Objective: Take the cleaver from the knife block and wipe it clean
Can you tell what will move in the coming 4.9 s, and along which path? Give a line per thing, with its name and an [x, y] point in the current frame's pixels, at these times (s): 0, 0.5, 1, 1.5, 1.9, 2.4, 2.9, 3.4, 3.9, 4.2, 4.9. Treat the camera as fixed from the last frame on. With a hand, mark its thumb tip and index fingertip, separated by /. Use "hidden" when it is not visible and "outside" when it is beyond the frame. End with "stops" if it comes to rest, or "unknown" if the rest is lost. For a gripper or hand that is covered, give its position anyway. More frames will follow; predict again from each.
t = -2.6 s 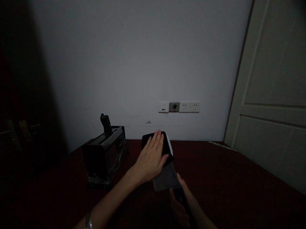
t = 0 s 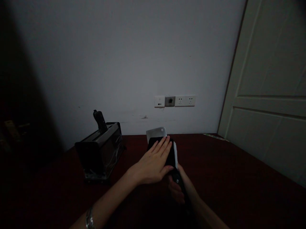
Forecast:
steel cleaver with black handle: [171, 169] [163, 165] [164, 162] [171, 156] [169, 159] [174, 155] [164, 163] [167, 158] [174, 154] [174, 153] [163, 146]
black wiping cloth: [162, 151] [151, 138] [145, 134] [156, 146] [151, 139] [160, 148] [140, 130] [144, 150] [148, 172] [142, 184] [142, 184]
left hand: [171, 166]/[173, 143] [157, 144]/[160, 129] [145, 135]/[150, 127] [155, 151]/[167, 148] [152, 145]/[162, 141] [158, 154]/[171, 152] [138, 134]/[146, 128] [147, 146]/[151, 142] [160, 170]/[164, 163] [153, 152]/[154, 155] [147, 155]/[154, 163]
right hand: [172, 160]/[177, 187] [171, 160]/[170, 186] [173, 159]/[170, 182] [179, 157]/[180, 180] [178, 158]/[176, 179] [182, 155]/[179, 175] [172, 159]/[173, 185] [177, 156]/[173, 177] [182, 152]/[177, 170] [180, 151]/[176, 169] [168, 147]/[164, 160]

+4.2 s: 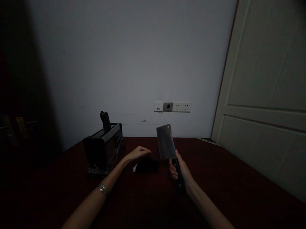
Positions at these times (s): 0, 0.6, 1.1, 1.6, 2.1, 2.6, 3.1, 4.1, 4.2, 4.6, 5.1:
steel cleaver with black handle: [169, 151] [161, 144] [157, 144] [154, 144] [152, 145] [146, 146] [145, 148] [149, 153] [151, 154] [152, 155] [149, 153]
black wiping cloth: [147, 166] [147, 166] [147, 166] [147, 166] [147, 166] [147, 166] [153, 157] [168, 137] [163, 130] [150, 134] [145, 151]
left hand: [151, 151]/[152, 154] [146, 152]/[152, 160] [150, 157]/[156, 164] [150, 153]/[160, 157] [149, 152]/[154, 168] [142, 149]/[147, 165] [139, 150]/[143, 166] [142, 155]/[144, 173] [143, 155]/[145, 175] [145, 156]/[146, 177] [143, 155]/[144, 175]
right hand: [175, 149]/[171, 164] [165, 145]/[161, 156] [160, 148]/[155, 156] [155, 151]/[150, 158] [153, 153]/[150, 164] [155, 161]/[156, 156] unknown

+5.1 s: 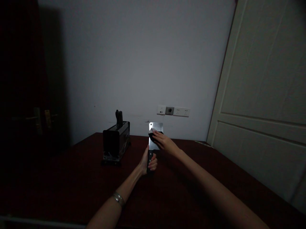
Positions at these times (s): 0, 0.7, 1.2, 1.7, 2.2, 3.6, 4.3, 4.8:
black wiping cloth: [156, 137] [157, 132] [156, 130] [152, 140] [159, 124] [156, 143] [160, 129] [155, 142]
right hand: [156, 142]/[151, 136] [157, 135]/[152, 130] [156, 134]/[151, 129] [152, 146]/[147, 138] [159, 127]/[155, 121] [161, 149]/[153, 143] [161, 134]/[156, 127] [159, 149]/[150, 144]

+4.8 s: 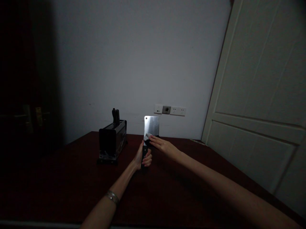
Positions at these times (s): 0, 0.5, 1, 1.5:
steel cleaver with black handle: [150, 138] [154, 142] [150, 137] [155, 143]
black wiping cloth: [152, 141] [157, 123] [150, 140] [158, 123]
right hand: [156, 147]/[147, 142] [156, 127]/[151, 122] [151, 146]/[144, 140] [157, 128]/[152, 122]

